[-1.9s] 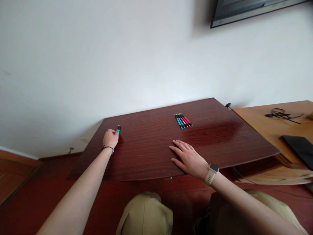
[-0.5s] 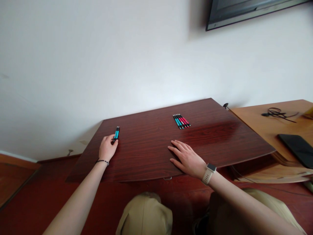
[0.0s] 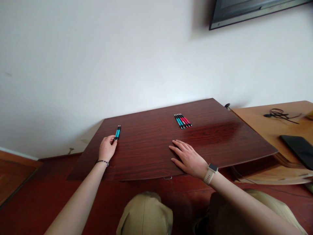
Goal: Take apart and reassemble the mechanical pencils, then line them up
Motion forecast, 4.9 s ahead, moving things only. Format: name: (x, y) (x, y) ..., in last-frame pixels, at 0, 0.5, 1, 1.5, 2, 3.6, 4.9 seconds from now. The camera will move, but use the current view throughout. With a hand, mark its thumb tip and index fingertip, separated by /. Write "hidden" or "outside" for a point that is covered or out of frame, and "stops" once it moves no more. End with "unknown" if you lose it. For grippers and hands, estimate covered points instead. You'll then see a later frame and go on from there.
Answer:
teal mechanical pencil: (178, 121) (178, 121) (178, 121) (178, 121) (179, 120) hidden (121, 132)
left hand: (116, 141)/(116, 137) (116, 140)/(116, 137) (123, 137)/(121, 131) (177, 123)/(175, 126) (179, 121)/(174, 121) unknown

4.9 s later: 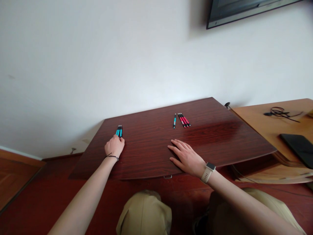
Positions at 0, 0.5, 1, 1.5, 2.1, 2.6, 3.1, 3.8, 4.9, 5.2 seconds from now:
teal mechanical pencil: (175, 121) (175, 121) (175, 121) (175, 121) (175, 121) (175, 121) (175, 121) (175, 121) (129, 131) (118, 133)
left hand: (121, 138)/(118, 141) (119, 139)/(116, 142) (117, 140)/(115, 142) (118, 139)/(116, 136) (118, 140)/(118, 136) (118, 140)/(117, 136) (117, 141)/(115, 136) (134, 134)/(135, 133) unknown

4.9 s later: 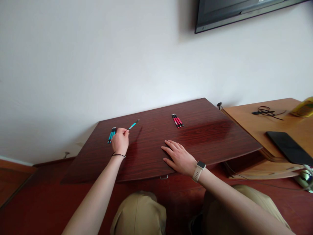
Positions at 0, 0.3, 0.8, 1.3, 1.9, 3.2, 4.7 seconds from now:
teal mechanical pencil: (123, 133) (111, 136) (118, 134) (117, 135) (115, 135) stops

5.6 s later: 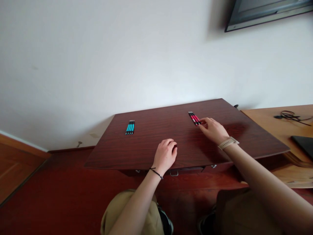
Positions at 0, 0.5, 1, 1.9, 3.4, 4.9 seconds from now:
pink mechanical pencil: (193, 119) (192, 117) (173, 121) (138, 129) (135, 128) (134, 128)
left hand: (176, 148)/(178, 145) (178, 145)/(180, 144) (177, 144)/(178, 143) (157, 140)/(151, 134) (148, 140)/(139, 136) (165, 135)/(159, 127)
right hand: (200, 125)/(200, 122) (192, 119)/(198, 119) unknown

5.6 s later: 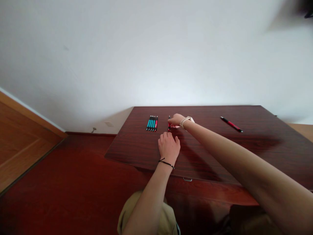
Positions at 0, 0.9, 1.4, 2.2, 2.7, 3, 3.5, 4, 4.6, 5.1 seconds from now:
pink mechanical pencil: (169, 123) (158, 124) stops
pink mechanical pencil: (232, 125) (232, 125) (232, 125) (232, 125) (232, 125) (227, 125) (219, 124) (167, 122) (160, 124) (160, 125)
left hand: (175, 137)/(173, 136) (168, 139)/(164, 136) (170, 139)/(164, 136) (170, 139)/(163, 135) (171, 138)/(164, 134) (179, 139)/(173, 134) (189, 139)/(185, 138) (176, 140)/(174, 138) (172, 140)/(170, 139) (172, 140)/(170, 138)
right hand: (170, 122)/(172, 126) (160, 125)/(162, 127) (161, 125)/(162, 126) (162, 126)/(160, 124) (174, 119)/(173, 113) (217, 115)/(220, 110) (215, 122)/(216, 126) (167, 119)/(167, 121) (162, 122)/(163, 124) (162, 123)/(163, 123)

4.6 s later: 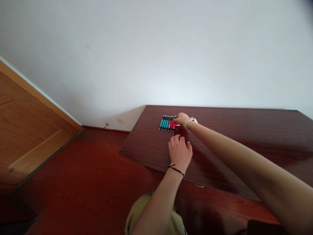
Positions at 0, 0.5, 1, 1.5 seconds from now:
left hand: (188, 142)/(185, 140) (187, 141)/(185, 140) (187, 141)/(185, 140) (207, 148)/(205, 143)
right hand: (176, 122)/(177, 124) (175, 123)/(176, 123) (177, 122)/(178, 116) (234, 147)/(228, 141)

